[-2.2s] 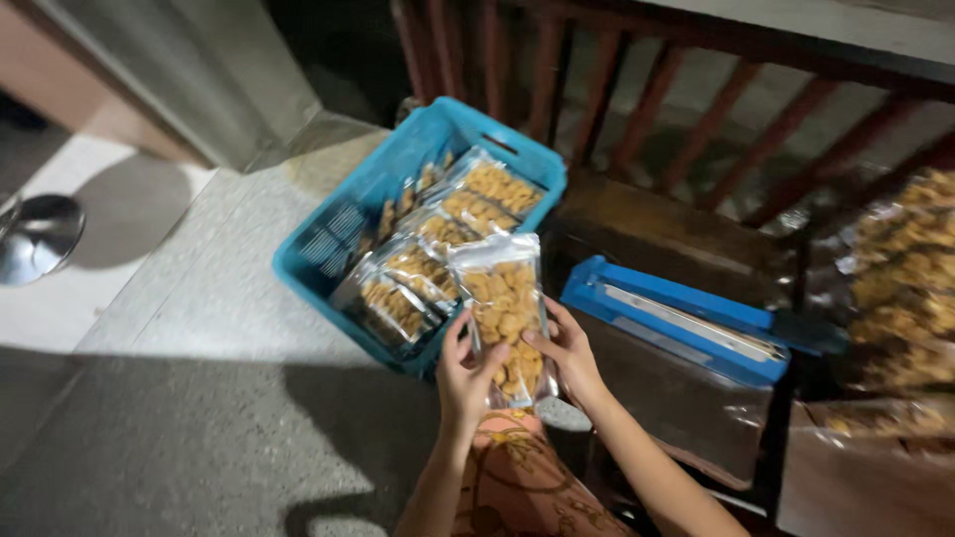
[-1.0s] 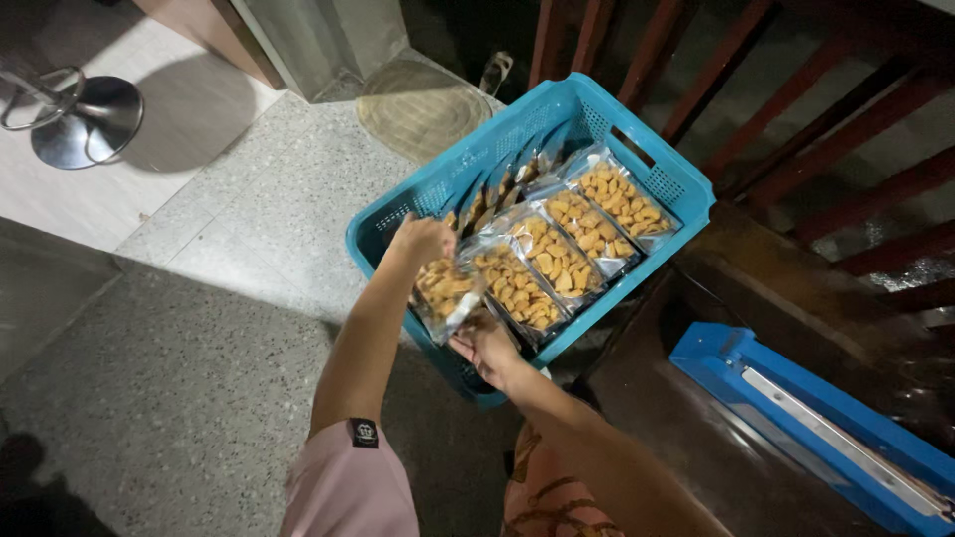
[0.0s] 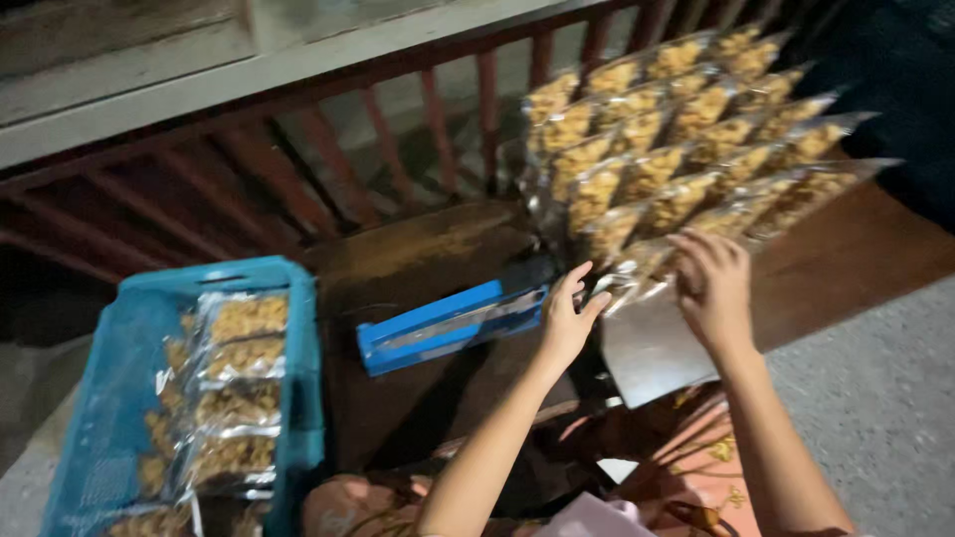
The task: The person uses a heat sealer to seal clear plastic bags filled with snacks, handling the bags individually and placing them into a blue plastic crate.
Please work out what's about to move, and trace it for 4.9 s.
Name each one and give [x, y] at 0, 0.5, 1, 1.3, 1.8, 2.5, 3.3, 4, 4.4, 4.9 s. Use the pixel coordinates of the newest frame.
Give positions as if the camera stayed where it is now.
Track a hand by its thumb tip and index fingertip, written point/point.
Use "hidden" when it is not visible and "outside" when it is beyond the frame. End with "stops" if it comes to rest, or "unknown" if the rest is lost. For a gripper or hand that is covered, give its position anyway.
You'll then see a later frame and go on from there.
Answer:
clear snack bag with silver back: [642, 272] [632, 313] [497, 400] [467, 399] stops
blue heat sealer: [455, 324] [455, 324] [472, 322] [471, 323] [478, 322] [475, 323] [474, 322] stops
left hand: [607, 296]/[588, 266] [598, 322]/[595, 315] [488, 394]/[482, 386] [456, 386]/[456, 373] stops
right hand: [684, 276]/[672, 241] [669, 290]/[648, 267] [541, 257]/[542, 247] [530, 259]/[524, 250] [538, 263]/[545, 264] [538, 272]/[538, 273] stops

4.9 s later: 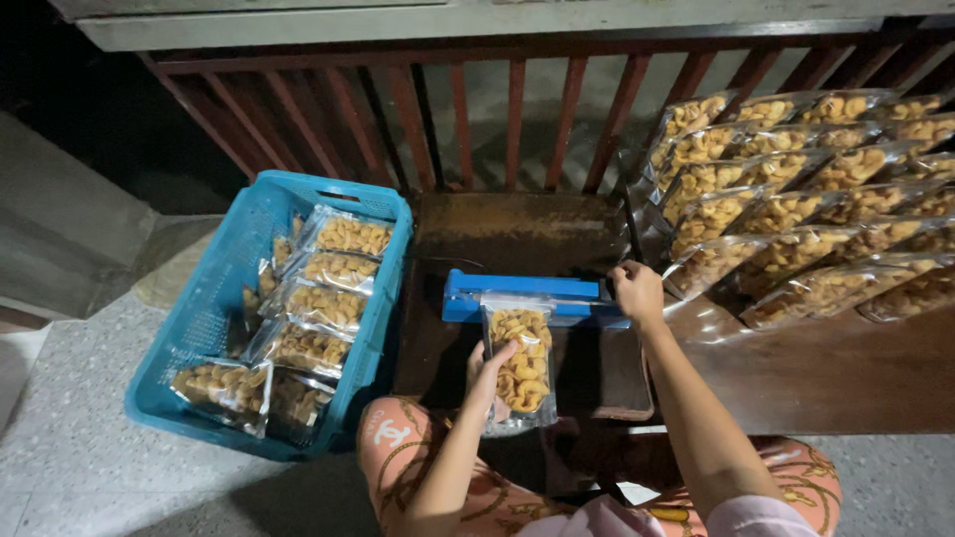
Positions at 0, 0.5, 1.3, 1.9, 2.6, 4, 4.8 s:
right hand: [616, 268]/[614, 269] [614, 214]/[610, 212] [615, 259]/[624, 257] [616, 264]/[620, 263] [623, 268]/[618, 268] [623, 267]/[618, 268] [557, 364]/[528, 359]

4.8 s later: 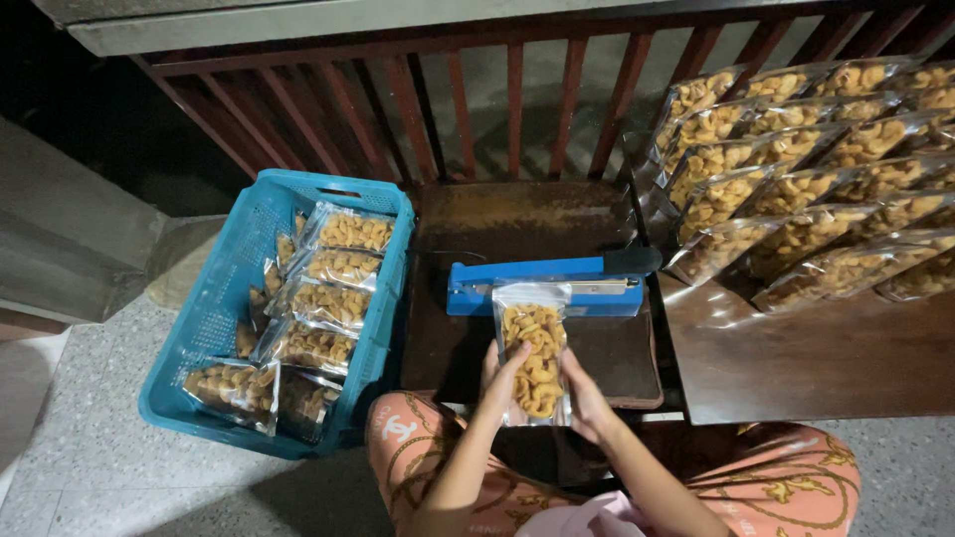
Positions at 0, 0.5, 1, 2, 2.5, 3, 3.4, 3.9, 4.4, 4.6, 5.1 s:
left hand: [528, 343]/[523, 333] [562, 385]/[531, 349] [523, 358]/[534, 349] [504, 345]/[505, 341] [506, 347]/[506, 348] [505, 347]/[505, 348] [505, 346]/[507, 345] [508, 346]/[474, 315] [508, 342]/[492, 315] [507, 342]/[499, 319] [524, 348]/[504, 320]
right hand: [565, 350]/[536, 347] [556, 399]/[568, 349] [626, 302]/[618, 282] [632, 232]/[636, 230] [635, 226]/[640, 225] [635, 239]/[640, 237] [633, 239]/[635, 240] stops

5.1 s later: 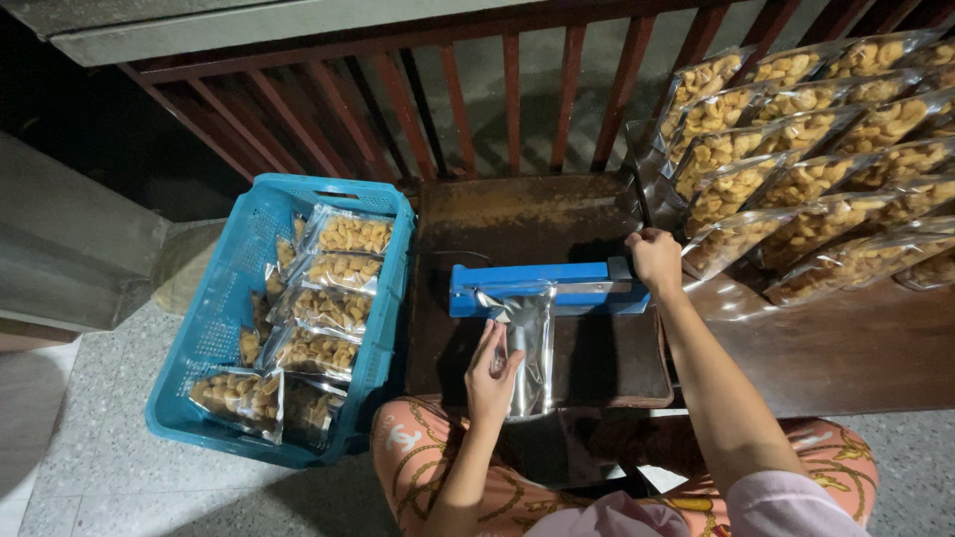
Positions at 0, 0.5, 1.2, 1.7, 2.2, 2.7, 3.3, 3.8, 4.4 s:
right hand: [632, 236]/[634, 238] [635, 236]/[637, 237] [636, 214]/[640, 216] [629, 199]/[632, 198] [638, 218]/[640, 216] [640, 214]/[642, 214] [639, 229]/[643, 231] stops

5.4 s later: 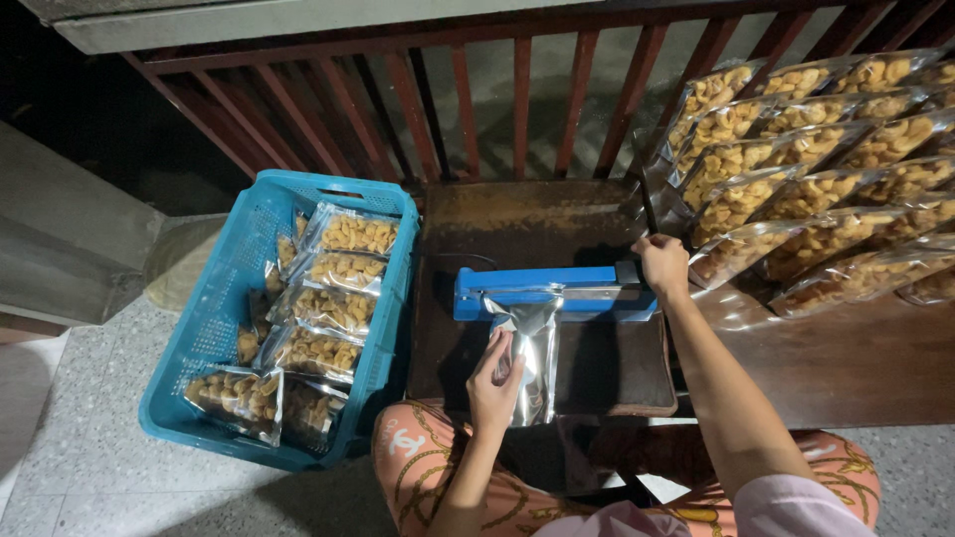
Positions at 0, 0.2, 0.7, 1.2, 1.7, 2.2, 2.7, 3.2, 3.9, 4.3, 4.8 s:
clear snack bag with silver back: [527, 357] [528, 358] [534, 368] [565, 384] [445, 364] [360, 368] [219, 318] [263, 325] [243, 337] stops
clear snack bag with silver back: [737, 251] [737, 251] [737, 251] [737, 251] [737, 251] [737, 251] [737, 251] [737, 251] [737, 251] [737, 251] [709, 243]
left hand: [521, 358]/[505, 332] [521, 358]/[505, 332] [525, 371]/[511, 341] [542, 403]/[529, 373] [405, 374]/[424, 344] [338, 379]/[325, 356] [218, 344]/[204, 283] [205, 338]/[178, 336] [238, 364]/[217, 362] [454, 249]/[446, 233] [719, 228]/[713, 209]
right hand: [639, 242]/[642, 245] [640, 244]/[642, 245] [691, 296]/[687, 300] [582, 373]/[554, 365] [478, 373]/[472, 326] [393, 374]/[393, 335] [282, 268]/[275, 257] [309, 318]/[311, 307] [298, 327]/[308, 326] [584, 193]/[579, 181] [776, 254]/[785, 237]

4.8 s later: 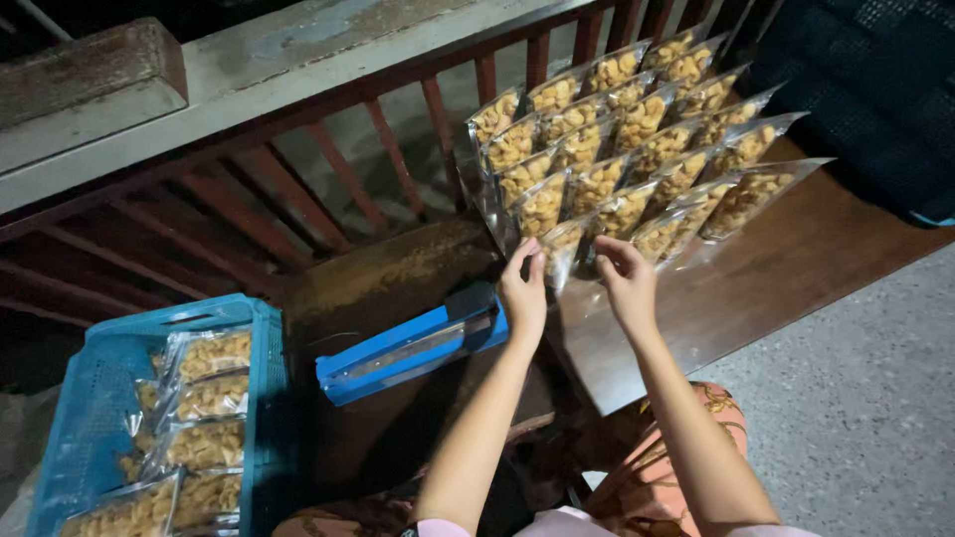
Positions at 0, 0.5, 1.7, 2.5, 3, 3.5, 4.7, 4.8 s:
clear snack bag with silver back: [564, 251] [544, 297] [458, 399] [455, 406] [442, 416] stops
left hand: [541, 256]/[529, 240] [470, 264]/[475, 255] [420, 403]/[416, 394] [413, 407]/[412, 399] [399, 417]/[399, 408] [398, 423]/[399, 414] stops
right hand: [599, 258]/[600, 240] [570, 305]/[572, 265] [473, 364]/[479, 333] [485, 292]/[496, 300] [488, 292]/[499, 304] [496, 297]/[489, 301] stops

